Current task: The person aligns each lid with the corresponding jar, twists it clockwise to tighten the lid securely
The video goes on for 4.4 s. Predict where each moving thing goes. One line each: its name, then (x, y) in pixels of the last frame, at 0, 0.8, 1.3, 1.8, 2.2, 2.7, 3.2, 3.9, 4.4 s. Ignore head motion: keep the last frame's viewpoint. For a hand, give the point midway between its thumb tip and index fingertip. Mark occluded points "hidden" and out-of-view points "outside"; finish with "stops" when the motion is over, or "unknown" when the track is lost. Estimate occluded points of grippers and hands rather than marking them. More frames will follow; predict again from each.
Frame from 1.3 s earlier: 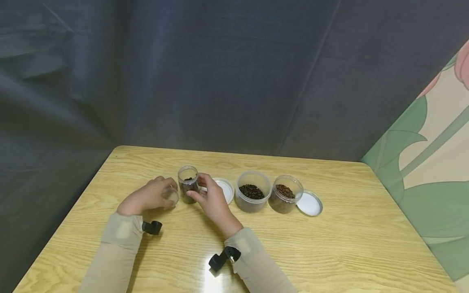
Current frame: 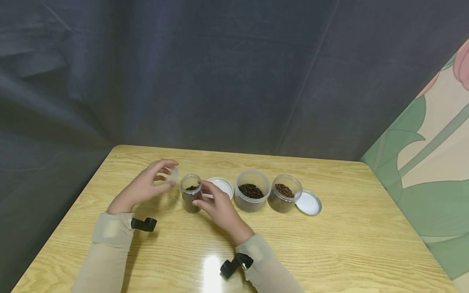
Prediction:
small clear plastic lid: (172, 176) (179, 180) (181, 179) (190, 184) (194, 187) (195, 188) stops
narrow clear jar with dark contents: (191, 194) (195, 200) (197, 201) stops
left hand: (182, 173) (187, 178) (187, 180) (192, 188) (196, 192) (198, 193) (199, 194) (199, 196) (200, 190)
right hand: (200, 191) (205, 198) (207, 200) stops

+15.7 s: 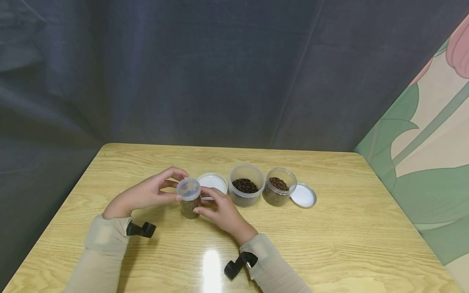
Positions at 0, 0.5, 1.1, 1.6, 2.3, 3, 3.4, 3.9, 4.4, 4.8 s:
small clear plastic lid: (188, 188) (188, 188) (188, 189) (188, 189) (186, 188) (181, 182) (179, 176) (177, 171) stops
narrow clear jar with dark contents: (190, 201) (190, 201) (190, 202) (190, 202) (188, 201) (184, 195) (181, 190) (179, 185) stops
left hand: (191, 187) (192, 188) (193, 187) (192, 188) (190, 191) (184, 184) (180, 178) (179, 173) unknown
right hand: (200, 200) (200, 200) (200, 199) (200, 200) (198, 199) (192, 193) (189, 189) (188, 183) stops

